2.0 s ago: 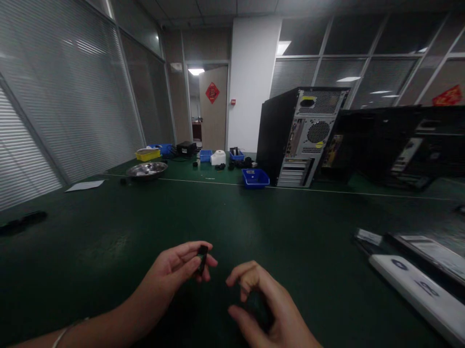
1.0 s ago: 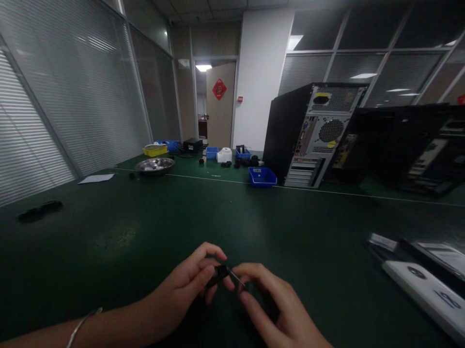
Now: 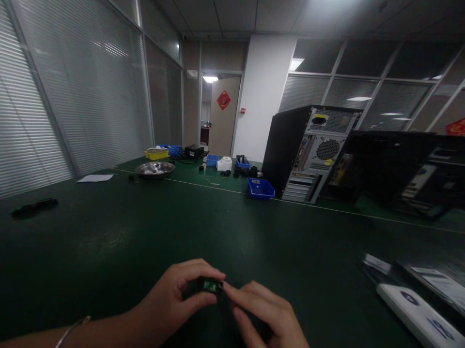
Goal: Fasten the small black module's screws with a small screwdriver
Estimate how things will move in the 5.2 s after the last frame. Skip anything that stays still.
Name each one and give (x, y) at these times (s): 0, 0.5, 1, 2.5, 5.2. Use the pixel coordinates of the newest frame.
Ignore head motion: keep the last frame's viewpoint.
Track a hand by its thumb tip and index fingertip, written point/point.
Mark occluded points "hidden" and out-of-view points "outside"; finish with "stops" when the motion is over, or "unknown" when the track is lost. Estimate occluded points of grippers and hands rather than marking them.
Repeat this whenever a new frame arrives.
left hand: (216, 298)/(227, 283) (219, 306)/(227, 291) (221, 308)/(227, 288) (219, 294)/(221, 277) (219, 294)/(223, 284)
right hand: (238, 311)/(217, 287) (237, 319)/(217, 294) (236, 317)/(218, 292) (237, 317)/(220, 297) (236, 313)/(225, 302)

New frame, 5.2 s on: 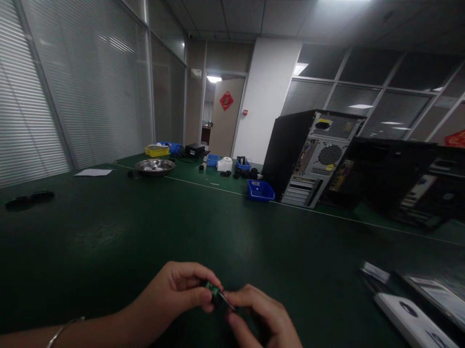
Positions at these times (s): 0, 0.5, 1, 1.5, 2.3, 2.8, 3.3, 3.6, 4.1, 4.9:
small black module housing: (213, 292) (208, 299) (218, 322) (211, 327) (215, 319) (217, 317) (216, 313) (190, 243) (193, 248) (206, 290)
small green-handled screwdriver: (242, 315) (243, 308) (246, 307) (240, 325) (251, 327) (250, 330) (241, 331) (246, 313) (247, 310) (239, 312)
tiny green circuit board: (212, 288) (212, 294) (229, 339) (227, 335) (221, 326) (224, 322) (219, 316) hidden hidden (205, 290)
left hand: (217, 298)/(220, 288) (215, 293)/(220, 299) (214, 327)/(225, 321) outside/(218, 332) outside/(230, 315) outside/(234, 308) (224, 317)/(231, 300) (195, 241)/(198, 232) (197, 246)/(205, 237) (213, 300)/(227, 284)
right hand: (233, 318)/(221, 306) (236, 309)/(224, 298) (237, 307)/(227, 304) outside/(229, 326) (231, 340)/(240, 329) (233, 337)/(237, 329) (229, 339)/(224, 329) (236, 324)/(227, 300) (236, 321)/(225, 304) (234, 321)/(214, 302)

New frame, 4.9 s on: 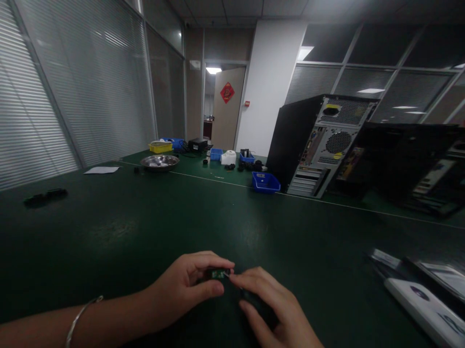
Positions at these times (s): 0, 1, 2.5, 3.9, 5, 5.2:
small black module housing: (218, 276) (218, 280) (214, 257) (218, 273) (221, 294) (223, 320)
tiny green circuit board: (217, 276) (219, 279) hidden (220, 273) (223, 290) (227, 325)
left hand: (226, 285)/(238, 270) (227, 299)/(238, 285) (219, 264)/(223, 235) (223, 286)/(232, 278) (228, 297)/(237, 297) outside/(246, 332)
right hand: (247, 304)/(226, 287) (245, 308)/(229, 294) (244, 309)/(230, 286) (246, 303)/(230, 287) (249, 295)/(236, 277) (247, 297)/(235, 282)

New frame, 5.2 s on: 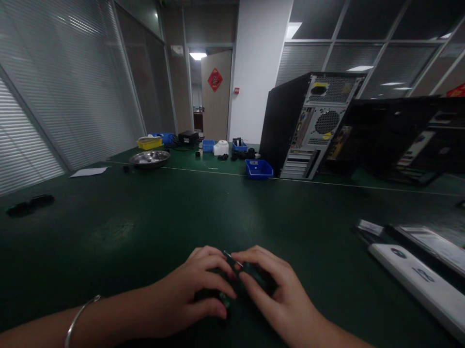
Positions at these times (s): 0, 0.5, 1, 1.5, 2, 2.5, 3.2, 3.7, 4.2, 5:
small black module housing: (220, 298) (223, 293) (222, 287) (226, 285) (227, 285) (227, 281) (186, 215) (194, 221) (196, 215) hidden
small green-handled screwdriver: (249, 271) (247, 273) (245, 274) (251, 275) (249, 284) (246, 286) (250, 268) (281, 267) stops
tiny green circuit board: (225, 302) (233, 288) (235, 283) (232, 284) (230, 287) hidden hidden hidden hidden hidden
left hand: (229, 321)/(242, 305) (237, 330)/(225, 288) (224, 307)/(235, 281) (239, 322)/(243, 279) (237, 318)/(241, 280) (240, 302)/(242, 277) (188, 215)/(193, 206) (196, 217)/(202, 210) (197, 212)/(204, 207) unknown
right hand: (242, 275)/(229, 263) (251, 292)/(235, 277) (245, 293)/(235, 277) (238, 297)/(240, 284) (241, 302)/(236, 291) (243, 300)/(235, 290) (241, 276)/(238, 275) (257, 254)/(274, 282) (257, 252)/(274, 293) (261, 247)/(281, 288)

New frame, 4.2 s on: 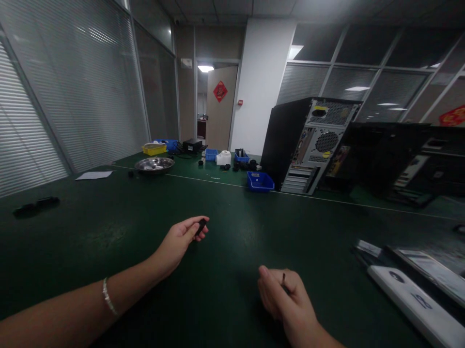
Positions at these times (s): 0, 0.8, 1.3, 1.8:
small black module housing: (201, 227) hidden hidden (188, 231)
small green-handled screwdriver: (285, 288) (284, 286) (298, 294) (312, 302)
right hand: (260, 269)/(275, 312) (265, 265)/(283, 307) unknown

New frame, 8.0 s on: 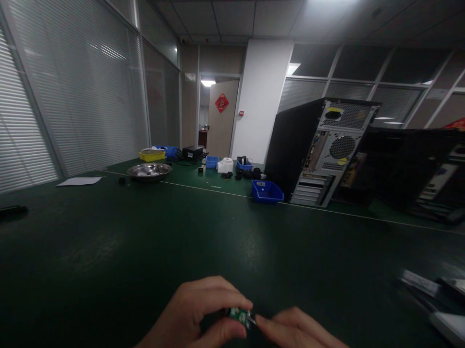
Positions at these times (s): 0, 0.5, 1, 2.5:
small black module housing: (239, 316) (239, 323) (236, 309) outside
tiny green circuit board: (239, 315) (239, 321) (236, 305) outside
left hand: (245, 333)/(258, 314) (249, 346)/(258, 326) (244, 324)/(253, 306) outside

